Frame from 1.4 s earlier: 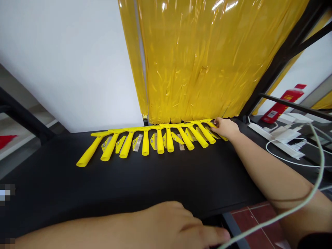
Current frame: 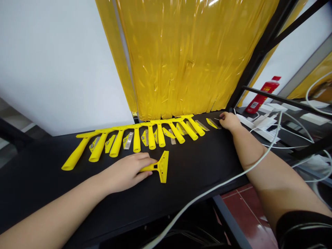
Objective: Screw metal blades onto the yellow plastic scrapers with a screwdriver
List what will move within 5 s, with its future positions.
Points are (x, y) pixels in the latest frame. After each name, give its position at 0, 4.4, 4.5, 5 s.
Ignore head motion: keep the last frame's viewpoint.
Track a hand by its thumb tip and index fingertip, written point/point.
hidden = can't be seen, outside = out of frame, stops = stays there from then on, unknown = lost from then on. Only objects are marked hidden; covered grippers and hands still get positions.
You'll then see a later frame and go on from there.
yellow plastic scraper handle: (155, 167) (139, 171) (148, 168) (153, 163)
left hand: (151, 171)/(158, 164) (117, 175)/(125, 158) (144, 175)/(151, 162) (151, 166)/(156, 160)
right hand: (219, 120)/(217, 118) (175, 142)/(176, 142) (171, 141)/(170, 141) (167, 149)/(168, 141)

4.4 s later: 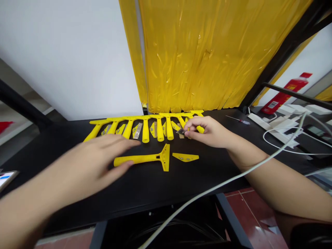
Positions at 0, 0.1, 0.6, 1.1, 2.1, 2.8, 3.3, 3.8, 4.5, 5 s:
yellow plastic scraper handle: (148, 159) (156, 157) (161, 153) (159, 147) (159, 149) (163, 155) (163, 153) (163, 153) (163, 155) (157, 157)
yellow plastic clamp plate: (185, 158) (185, 158) (185, 158) (185, 158) (185, 158) (184, 157) (186, 152) (185, 146) (184, 144) (170, 154)
metal scraper blade: (181, 131) (180, 133) (179, 136) (174, 145) (173, 148) (171, 154) (169, 153) (169, 153) (169, 155) hidden
left hand: (128, 161)/(136, 146) (153, 164)/(159, 152) (159, 156)/(163, 151) (157, 150)/(161, 144) (157, 154)/(169, 149) (159, 160)/(169, 155) (160, 158)/(167, 153) (159, 159)/(166, 155) (157, 160)/(168, 155) (156, 160)/(164, 149)
right hand: (185, 134)/(186, 135) (181, 134)/(180, 134) (176, 141)/(178, 133) (172, 145)/(171, 142) (166, 147)/(173, 147) (192, 163)/(186, 154) (194, 158)/(188, 152) (189, 150)/(185, 146) (189, 146)/(189, 144) (173, 151)/(171, 140)

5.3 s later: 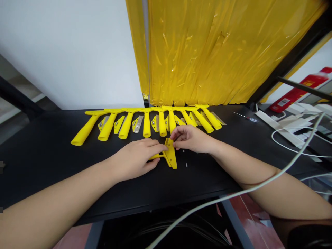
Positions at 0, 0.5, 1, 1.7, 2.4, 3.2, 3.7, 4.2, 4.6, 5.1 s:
yellow plastic scraper handle: (158, 156) (158, 156) (161, 156) (165, 146) (163, 144) (165, 144) (164, 147) (164, 147) (165, 148) (169, 151)
yellow plastic clamp plate: (171, 153) (170, 153) (170, 154) (172, 146) (174, 146) (173, 146) (171, 147) (171, 147) (172, 149) (175, 155)
metal scraper blade: hidden hidden (175, 155) (177, 146) (179, 146) (177, 146) (174, 147) (174, 148) (176, 149) (179, 157)
small metal nut: (198, 152) (198, 152) (198, 152) (198, 152) (198, 152) (198, 152) (198, 152) (191, 149) (185, 147) (176, 143)
left hand: (158, 157)/(168, 151) (158, 158)/(167, 153) (159, 158)/(167, 156) (160, 152)/(167, 147) (157, 149)/(172, 144) (155, 149)/(171, 144) (160, 151)/(167, 145) (159, 150)/(168, 147) (161, 151)/(169, 148) (159, 154)/(173, 151)
right hand: (171, 147)/(173, 141) (177, 156)/(172, 150) (175, 154)/(170, 149) (172, 144)/(175, 139) (171, 143)/(178, 143) (172, 143)/(178, 145) (203, 153)/(200, 150) (202, 152)/(200, 155) (201, 151)/(201, 154) (175, 146)/(179, 144)

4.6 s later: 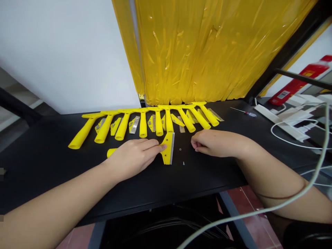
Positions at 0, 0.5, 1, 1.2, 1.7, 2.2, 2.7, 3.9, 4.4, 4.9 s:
yellow plastic scraper handle: (161, 148) (165, 151) (163, 148) (160, 146) (158, 143) (161, 142) (161, 140) (160, 143) (162, 142) (160, 147)
yellow plastic clamp plate: (168, 149) (171, 155) (169, 149) (166, 146) (164, 144) (168, 141) (168, 141) (167, 142) (169, 141) (171, 144)
metal scraper blade: (172, 149) (175, 156) (174, 150) (170, 146) (169, 143) (173, 141) (173, 140) (171, 142) (174, 140) (176, 143)
small screwdriver: (245, 112) (245, 112) (245, 112) (245, 112) (245, 112) (245, 112) (245, 112) (236, 94) (184, 131) (182, 133)
small metal nut: (181, 146) (172, 143) (169, 141) (165, 138) (163, 135) (165, 132) (166, 132) hidden hidden hidden
small metal nut: (180, 149) (180, 149) (180, 149) (180, 149) (174, 144) (167, 148) (168, 148) (165, 149) hidden hidden
left hand: (156, 151)/(165, 148) (156, 154)/(169, 151) (156, 152)/(165, 148) (155, 149)/(162, 145) (155, 147)/(161, 142) (156, 147)/(164, 140) (157, 147)/(164, 140) (156, 148)/(164, 142) (156, 147)/(167, 140) (149, 153)/(169, 153)
right hand: (198, 149)/(198, 152) (171, 145)/(175, 143) (173, 140)/(174, 132) (182, 146)/(180, 143) (174, 146)/(175, 147) (165, 149)/(173, 138) (170, 140)/(177, 125) (224, 96)/(225, 97) (166, 143)/(175, 135) (164, 146)/(173, 141)

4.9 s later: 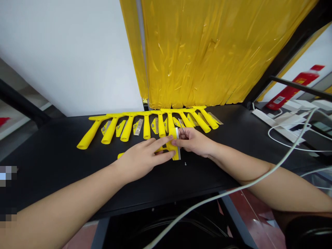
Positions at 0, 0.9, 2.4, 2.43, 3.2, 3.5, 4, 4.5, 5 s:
yellow plastic scraper handle: (163, 147) (163, 140) (150, 157) (150, 156) (140, 146) (141, 146) stops
yellow plastic clamp plate: (173, 145) (170, 139) (164, 131) (164, 131) (152, 119) (152, 120) (153, 123) (151, 121) (150, 120)
metal scraper blade: (178, 144) (174, 138) (166, 124) (166, 124) (152, 113) (153, 115) (155, 117) (152, 115) (152, 115)
small screwdriver: (185, 134) (194, 129) (185, 127) (185, 127) (173, 130) (174, 130) (177, 127) (178, 125) (177, 128)
small metal screw: (192, 145) (192, 145) (172, 136) (172, 136) hidden hidden (158, 123) (157, 121) (157, 121)
left hand: (153, 153)/(172, 153) (156, 149)/(167, 149) (164, 143)/(156, 136) (164, 143)/(157, 136) (152, 131)/(143, 124) (153, 132)/(143, 126) (153, 135)/(145, 130) (152, 134)/(142, 129) (153, 134)/(142, 129)
right hand: (167, 146)/(176, 142) (188, 141)/(189, 139) (170, 137)/(175, 135) (170, 138)/(176, 133) (176, 135)/(168, 131) (176, 134)/(170, 131) (177, 123)/(181, 134) (177, 127)/(181, 129) (174, 131)/(181, 130)

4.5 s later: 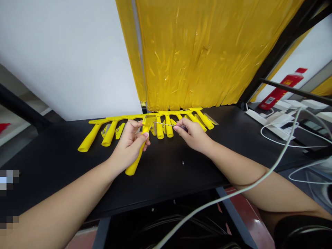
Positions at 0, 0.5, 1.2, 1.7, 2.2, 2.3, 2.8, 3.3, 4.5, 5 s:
yellow plastic clamp plate: (149, 122) (149, 122) (150, 123) (149, 122) (149, 122) (150, 123) (150, 124) (150, 125) (151, 126) (156, 127)
metal scraper blade: (150, 117) (150, 117) (151, 118) (150, 116) (150, 117) (151, 118) (151, 118) (151, 119) (152, 121) (158, 123)
small screwdriver: (174, 126) (174, 128) (174, 127) (175, 126) (174, 125) (175, 125) (175, 126) (176, 125) (174, 128) (174, 135)
left hand: (150, 135)/(141, 130) (151, 135)/(141, 130) (151, 136)/(141, 131) (152, 135)/(141, 131) (152, 136)/(141, 131) (152, 136)/(142, 131) (153, 136)/(142, 130) (152, 136)/(143, 131) (152, 137)/(145, 133) (155, 138)/(151, 128)
right hand: (174, 128)/(178, 130) (172, 132)/(178, 131) (175, 124)/(177, 131) (173, 130)/(178, 126) (176, 127)/(180, 127) (177, 123)/(181, 130) (176, 128)/(182, 128) (176, 128)/(180, 126) (171, 128)/(182, 135) (177, 139)/(175, 141)

